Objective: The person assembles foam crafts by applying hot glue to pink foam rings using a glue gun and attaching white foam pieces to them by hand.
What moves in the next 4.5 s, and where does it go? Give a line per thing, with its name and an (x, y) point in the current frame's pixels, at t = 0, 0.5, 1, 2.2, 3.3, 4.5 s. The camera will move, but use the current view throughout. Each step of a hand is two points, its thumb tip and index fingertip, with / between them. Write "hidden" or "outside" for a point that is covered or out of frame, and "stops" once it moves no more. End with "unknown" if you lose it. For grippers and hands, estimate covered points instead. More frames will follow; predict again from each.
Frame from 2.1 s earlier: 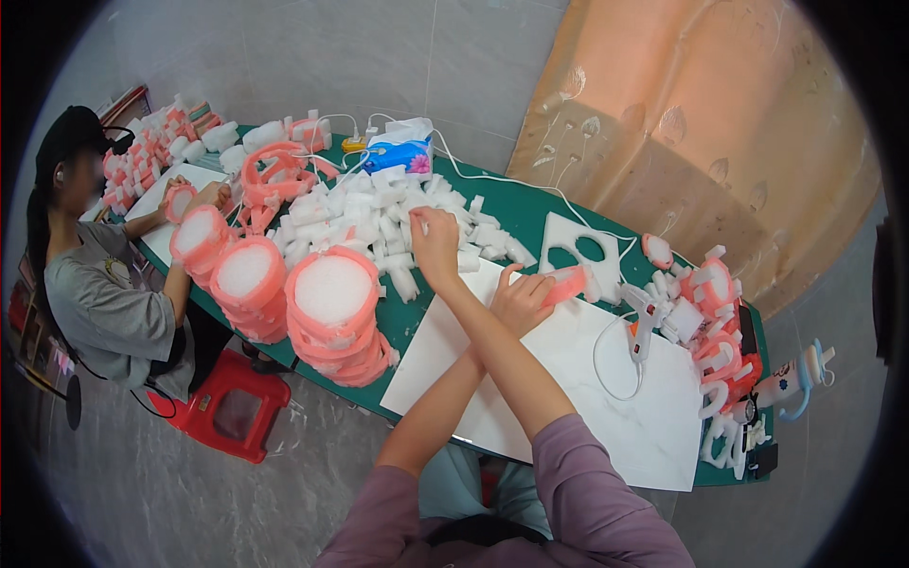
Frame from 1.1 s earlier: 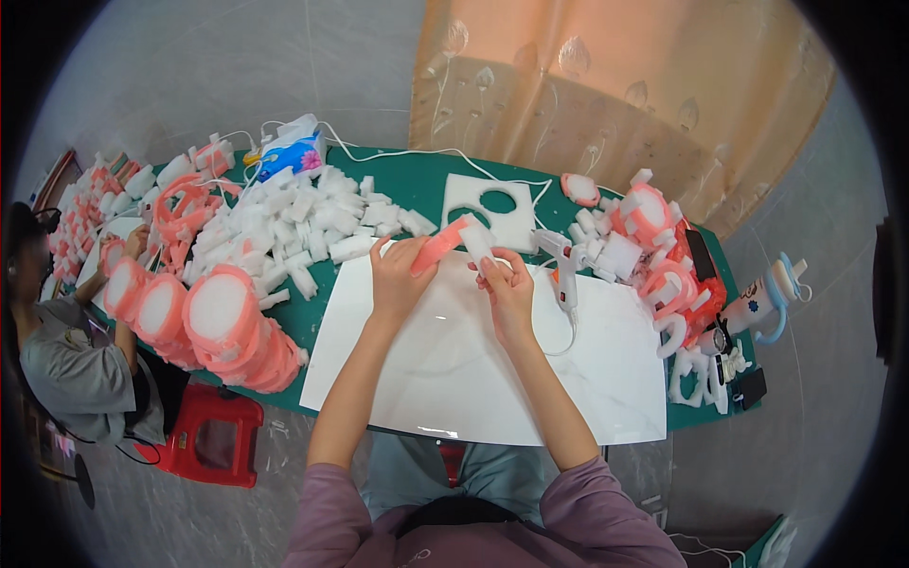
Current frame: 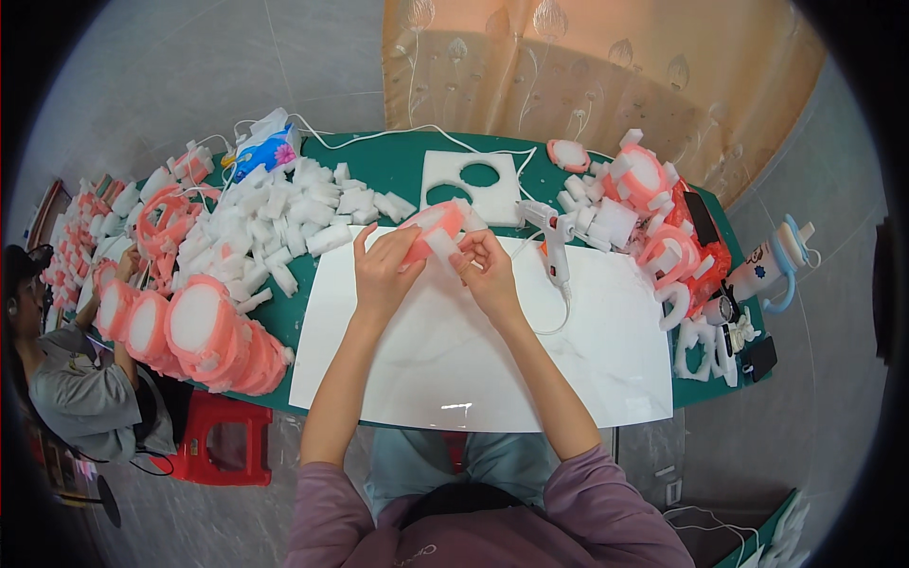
pink foam ring with white center: (430, 230) (423, 227) (430, 230) (432, 257) stops
left hand: (418, 258)/(417, 232) (416, 259)/(418, 235) (420, 260)/(420, 236) (433, 263)/(423, 246) (429, 270)/(432, 233) (425, 268)/(434, 240)
right hand: (448, 258)/(458, 248) (450, 258)/(462, 253) (452, 257)/(462, 244) (443, 278)/(441, 230) (442, 267)/(439, 236) (476, 265)/(479, 234)

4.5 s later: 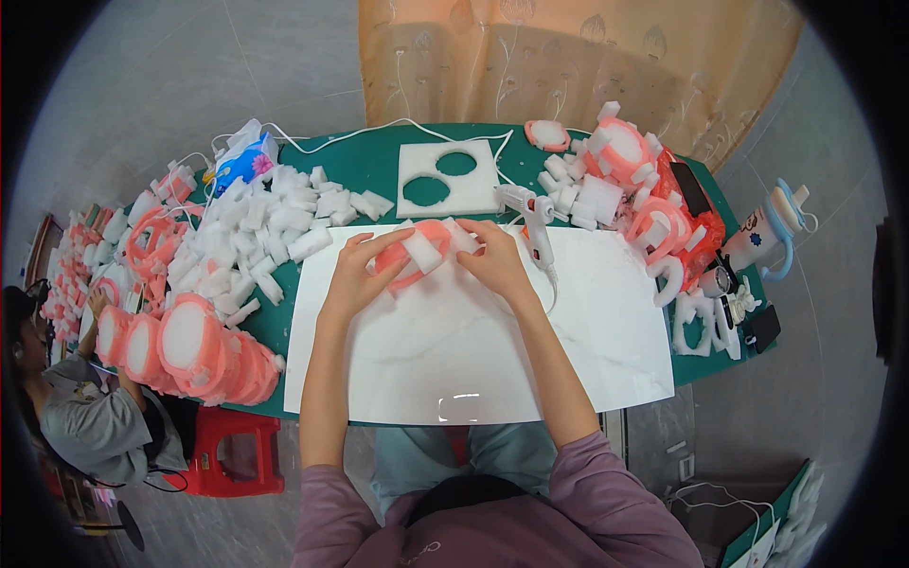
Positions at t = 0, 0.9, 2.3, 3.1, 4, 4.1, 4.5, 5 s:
pink foam ring with white center: (415, 253) (418, 252) (410, 253) (413, 254) (408, 253) (411, 245) (403, 230) (411, 231)
white foam block: (422, 253) (419, 254) (412, 249) (407, 251) (386, 255) (388, 254) (410, 271) (417, 270)
left hand: (404, 264)/(410, 234) (398, 267)/(407, 233) (398, 264)/(402, 230) (391, 264)/(397, 232) (381, 260)/(379, 233) (383, 258)/(381, 235) (399, 266)/(416, 271) (401, 269)/(425, 275)
right hand: (458, 255)/(459, 223) (439, 253)/(453, 225) (444, 251)/(452, 227) (464, 234)/(450, 231) (447, 240)/(443, 231) (451, 237)/(447, 228) (468, 232)/(459, 214) (475, 229)/(464, 211)

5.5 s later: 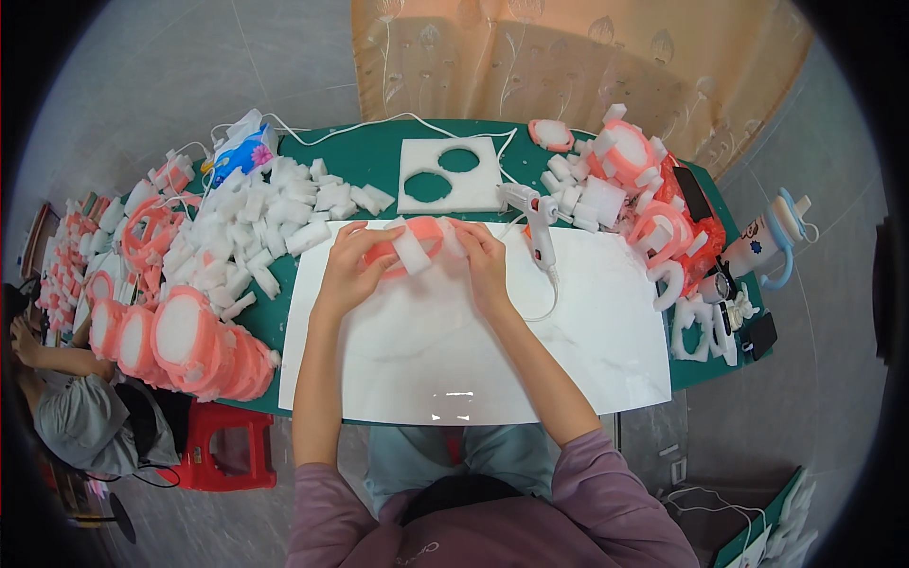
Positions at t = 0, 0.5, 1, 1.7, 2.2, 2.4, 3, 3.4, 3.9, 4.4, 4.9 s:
pink foam ring with white center: (411, 246) (404, 252) (407, 254) (428, 258) (430, 269) (423, 243) (398, 258) stops
white foam block: (411, 251) (395, 254) (399, 255) (393, 300) (394, 320) (409, 254) (401, 225) (395, 219) stops
left hand: (391, 256)/(399, 235) (380, 264)/(385, 234) (381, 266)/(387, 237) (397, 297)/(389, 305) (404, 322)/(401, 326) (394, 262)/(393, 237) (381, 242)/(387, 213) stops
right hand: (459, 233)/(448, 224) (449, 237)/(440, 233) (450, 233)/(441, 243) (480, 275)/(487, 249) (491, 271)/(491, 251) (484, 229)/(465, 214) (452, 229)/(433, 231) (447, 229)/(432, 226) (438, 236)/(426, 227) stops

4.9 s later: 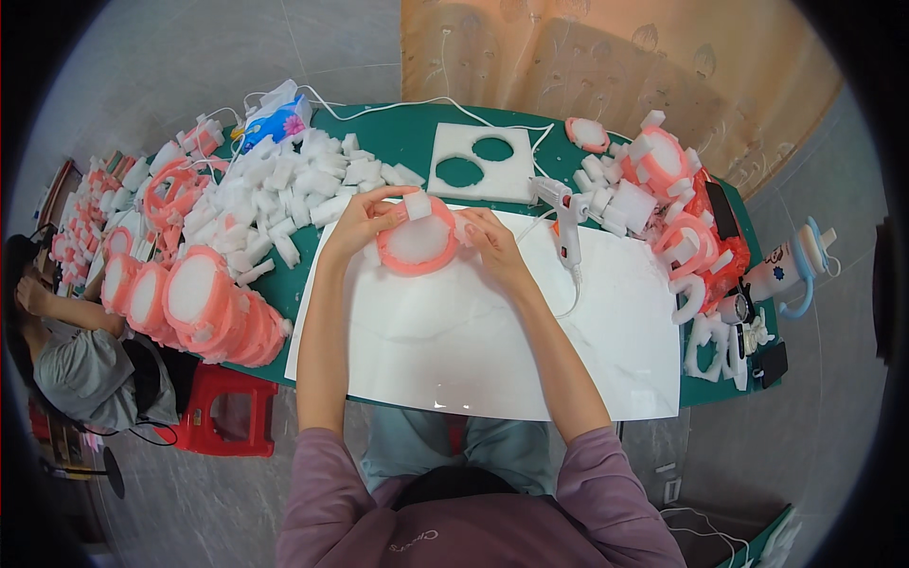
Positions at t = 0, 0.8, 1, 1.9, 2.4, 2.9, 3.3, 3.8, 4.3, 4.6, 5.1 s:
white foam block: (418, 206) (401, 218) (401, 219) (415, 204) (415, 211) (415, 216) (401, 221) (406, 220) (438, 221) (436, 216) (431, 214)
left hand: (404, 220)/(413, 192) (394, 232)/(404, 199) (394, 234)/(404, 201) (398, 219)/(412, 191) (399, 218)/(412, 195) (395, 221)/(412, 199) (385, 230)/(404, 205) (388, 230)/(405, 202) (417, 228)/(425, 204) (417, 223)/(425, 200) (415, 220)/(424, 196)
right hand: (467, 228)/(454, 218) (457, 242)/(452, 219) (455, 247)/(451, 219) (461, 231)/(457, 221) (461, 232)/(455, 222) (460, 234)/(454, 223) (453, 244)/(452, 227) (452, 244)/(452, 225) (477, 226)/(459, 217) stops

